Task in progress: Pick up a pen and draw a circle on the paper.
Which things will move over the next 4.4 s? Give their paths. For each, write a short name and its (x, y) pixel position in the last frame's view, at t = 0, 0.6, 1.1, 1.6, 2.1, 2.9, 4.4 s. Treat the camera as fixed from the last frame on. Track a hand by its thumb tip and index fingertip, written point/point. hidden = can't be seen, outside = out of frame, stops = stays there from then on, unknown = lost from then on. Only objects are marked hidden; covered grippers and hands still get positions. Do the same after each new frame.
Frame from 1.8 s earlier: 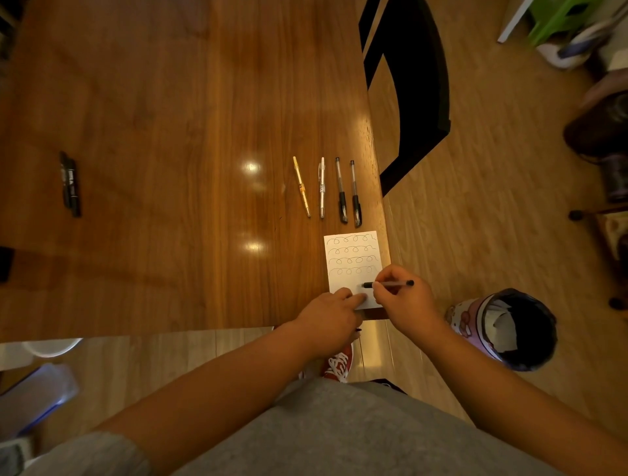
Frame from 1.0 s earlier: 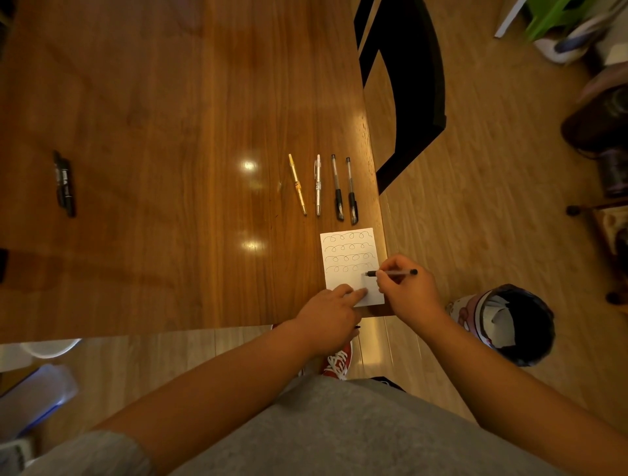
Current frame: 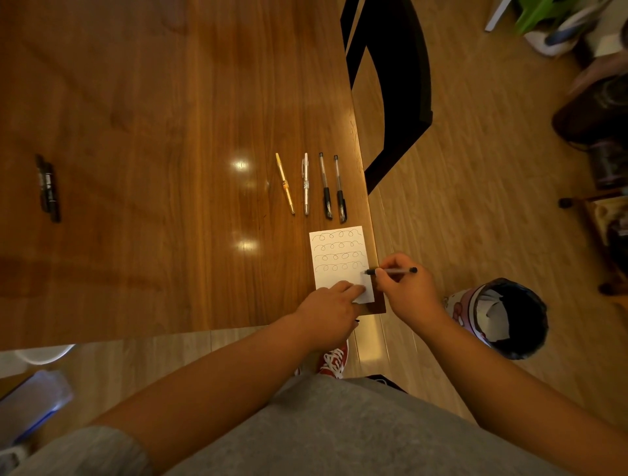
clear pen with black grip: (390, 271) (392, 274) (410, 276) (405, 293) (411, 310) (590, 382) hidden
thick black marker with white lettering: (52, 192) (52, 192) (52, 192) (52, 192) (52, 192) (508, 402) hidden
left hand: (360, 320)/(363, 304) (364, 321)/(362, 307) (366, 317)/(360, 305) (374, 315)/(368, 309) (376, 329)/(369, 343) (556, 371)/(548, 364) (498, 324)/(496, 323)
right hand: (376, 268)/(378, 270) (380, 271)/(381, 273) (396, 276)/(396, 273) (397, 291)/(391, 298) (392, 306)/(385, 312) (586, 376)/(581, 382) (533, 334)/(536, 346)

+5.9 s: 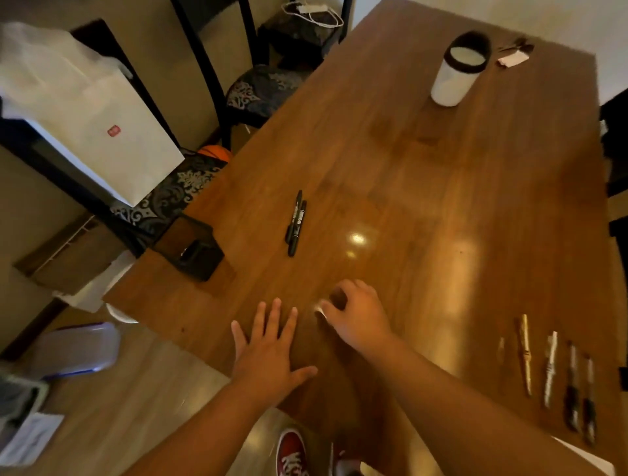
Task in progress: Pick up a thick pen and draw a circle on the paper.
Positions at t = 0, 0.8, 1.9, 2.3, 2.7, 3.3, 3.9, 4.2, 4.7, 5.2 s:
thick black marker with white lettering: (297, 229) (299, 229) outside outside outside outside outside outside outside outside
left hand: (317, 363)/(293, 304) (318, 363)/(294, 302) outside outside outside outside outside outside outside outside
right hand: (320, 298)/(332, 291) (296, 228)/(302, 231) outside outside outside outside outside outside outside outside

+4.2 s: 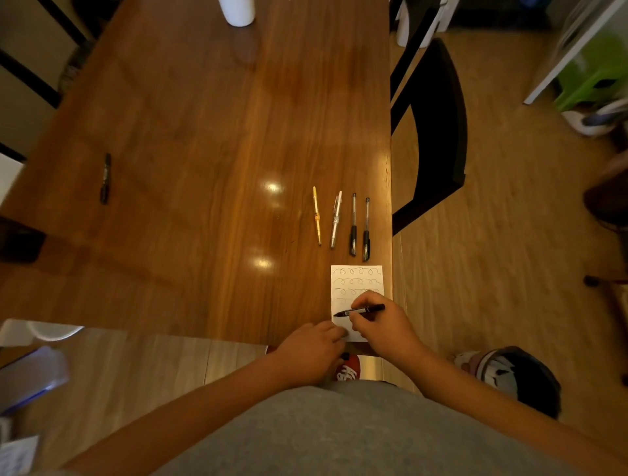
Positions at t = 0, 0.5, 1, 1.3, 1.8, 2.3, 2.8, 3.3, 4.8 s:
thick black marker with white lettering: (359, 311) (374, 309) (371, 312) (378, 308) (391, 315) (391, 309) (406, 315) (404, 312) (406, 310)
left hand: (343, 357)/(347, 340) (345, 360)/(349, 342) (348, 361)/(352, 344) (347, 364)/(351, 350) (352, 367)/(356, 353) (356, 367)/(359, 355) (364, 364)/(363, 351) (365, 366)/(365, 356) (382, 326)/(380, 317)
right hand: (351, 312)/(351, 309) (364, 309)/(364, 305) (361, 313)/(362, 309) (368, 307)/(370, 304) (382, 315)/(382, 311) (380, 309)/(381, 305) (395, 313)/(397, 313) (394, 309)/(396, 308) (404, 303)/(401, 309)

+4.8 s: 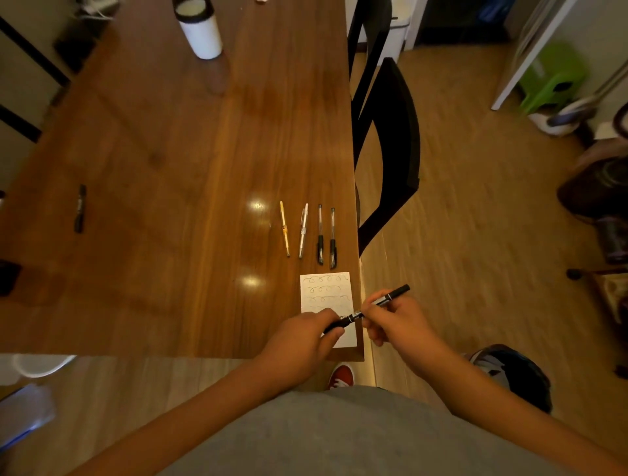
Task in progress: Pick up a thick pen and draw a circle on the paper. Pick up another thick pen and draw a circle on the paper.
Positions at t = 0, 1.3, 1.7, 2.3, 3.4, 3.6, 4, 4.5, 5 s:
thick black marker with white lettering: (365, 311) (270, 235) (271, 235) stops
slim black marker: (80, 208) (80, 208) (80, 208) (80, 208) (81, 206) (83, 214) (99, 260) (188, 283) (300, 316)
left hand: (342, 328)/(342, 320) (219, 283)/(217, 249) (218, 283)/(217, 251) (130, 314)/(129, 323) (68, 304)/(71, 270) (66, 304)/(70, 269) (66, 288)/(77, 281) (162, 294)/(163, 294) (277, 336)/(275, 339)
right hand: (361, 304)/(358, 310) (261, 230)/(273, 237) (262, 229)/(276, 239) (178, 297)/(190, 303) (76, 205)/(87, 210) (82, 216)/(84, 220) (96, 263)/(90, 263) (185, 280)/(180, 283) (289, 308)/(287, 320)

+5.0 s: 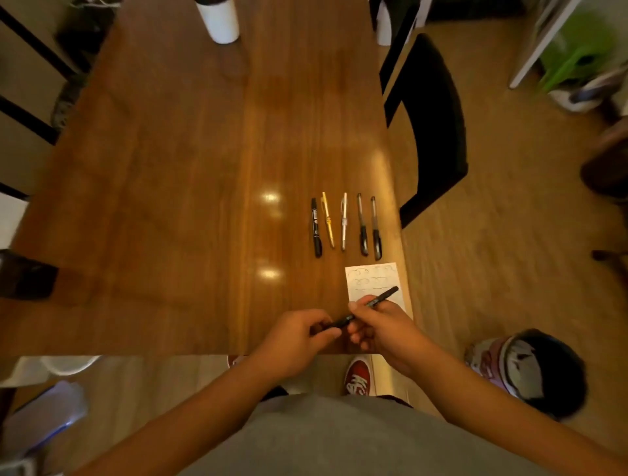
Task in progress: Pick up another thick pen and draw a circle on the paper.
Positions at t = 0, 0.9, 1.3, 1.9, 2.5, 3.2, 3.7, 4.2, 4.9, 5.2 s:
slim black marker: (360, 310) (419, 304) (395, 325) (384, 325) (400, 320) (400, 320) (417, 323) (412, 323) (431, 324) (426, 324)
left hand: (339, 331)/(337, 335) (325, 345)/(327, 361) (360, 373)/(361, 356) (364, 372)/(364, 357) (367, 372)/(367, 357) (369, 373)/(368, 360) (378, 372)/(375, 359) (386, 373)/(381, 360) (392, 373)/(387, 360) (393, 375)/(387, 364)
right hand: (349, 302)/(347, 315) (405, 301)/(400, 307) (382, 325)/(380, 324) (374, 324)/(373, 322) (390, 320)/(390, 319) (388, 320)/(388, 317) (405, 321)/(405, 321) (400, 321)/(399, 319) (418, 322)/(420, 323) (413, 322)/(413, 322)

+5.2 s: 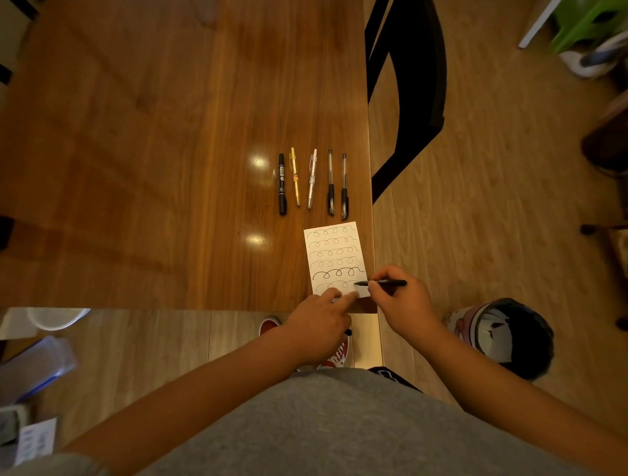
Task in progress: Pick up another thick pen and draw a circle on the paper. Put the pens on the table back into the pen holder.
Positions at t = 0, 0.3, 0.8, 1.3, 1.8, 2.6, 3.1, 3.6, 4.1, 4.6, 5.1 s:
slim black marker: (381, 283) (387, 277) (398, 284) (405, 276) (375, 271) (270, 200) (260, 186) stops
clear pen with black cap: (331, 183) (331, 183) (331, 183) (331, 183) (331, 183) (331, 183) (331, 183) (331, 183) (332, 172) (331, 177) (230, 298)
clear pen with black cap: (344, 186) (344, 186) (344, 186) (344, 186) (344, 186) (344, 186) (344, 186) (344, 186) (349, 183) (356, 193) (308, 269)
left hand: (347, 333)/(345, 323) (350, 331)/(347, 321) (351, 330)/(348, 318) (352, 299)/(350, 294) (339, 296)/(339, 287) (257, 225)/(257, 219) (239, 226)/(233, 199) (253, 195)/(250, 192) (332, 183)/(324, 188) (332, 175)/(328, 181) (227, 305)/(241, 306)
right hand: (370, 282)/(369, 281) (376, 276)/(377, 277) (387, 282)/(386, 283) (395, 273)/(391, 278) (366, 266)/(361, 271) (261, 194)/(266, 207) (249, 176)/(263, 182) (285, 163)/(296, 173) (344, 181)/(350, 185) (352, 187)/(349, 191) (306, 268)/(303, 279)

